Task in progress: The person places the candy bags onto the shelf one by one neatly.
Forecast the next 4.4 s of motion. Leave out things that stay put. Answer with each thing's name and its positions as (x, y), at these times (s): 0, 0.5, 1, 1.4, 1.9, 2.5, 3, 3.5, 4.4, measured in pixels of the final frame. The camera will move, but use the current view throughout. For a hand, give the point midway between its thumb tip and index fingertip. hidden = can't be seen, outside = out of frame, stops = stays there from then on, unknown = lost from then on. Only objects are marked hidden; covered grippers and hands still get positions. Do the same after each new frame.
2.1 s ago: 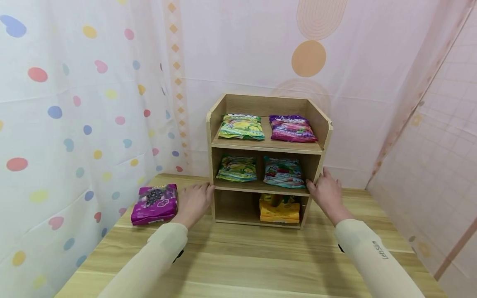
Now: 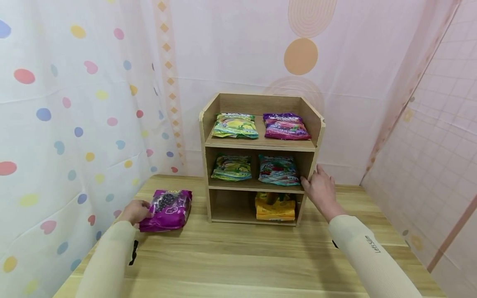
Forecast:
purple grape candy bag: (166, 212) (172, 217) (171, 217) (175, 216) (178, 214) (181, 212) (177, 207) (174, 202) (182, 209)

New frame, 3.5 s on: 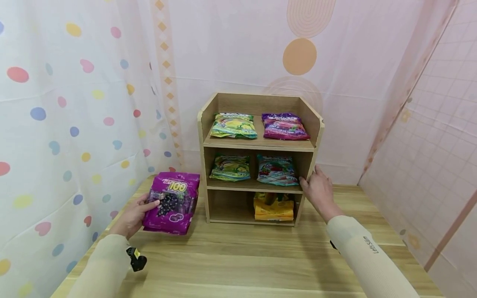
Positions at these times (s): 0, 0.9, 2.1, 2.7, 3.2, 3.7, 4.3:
purple grape candy bag: (172, 203) (180, 210) (214, 229) (221, 227) (229, 219) stops
left hand: (149, 194) (158, 200) (194, 211) (202, 209) (205, 211) (201, 209) (222, 237)

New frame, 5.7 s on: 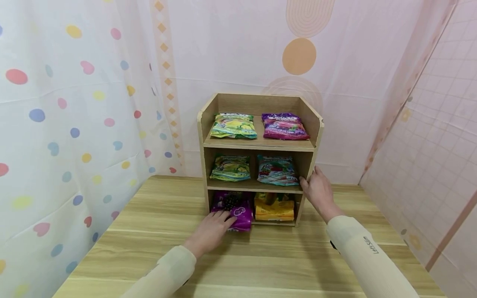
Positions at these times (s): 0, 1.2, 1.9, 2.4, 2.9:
left hand: (219, 223) (224, 236) (224, 229) (224, 226) (225, 225)

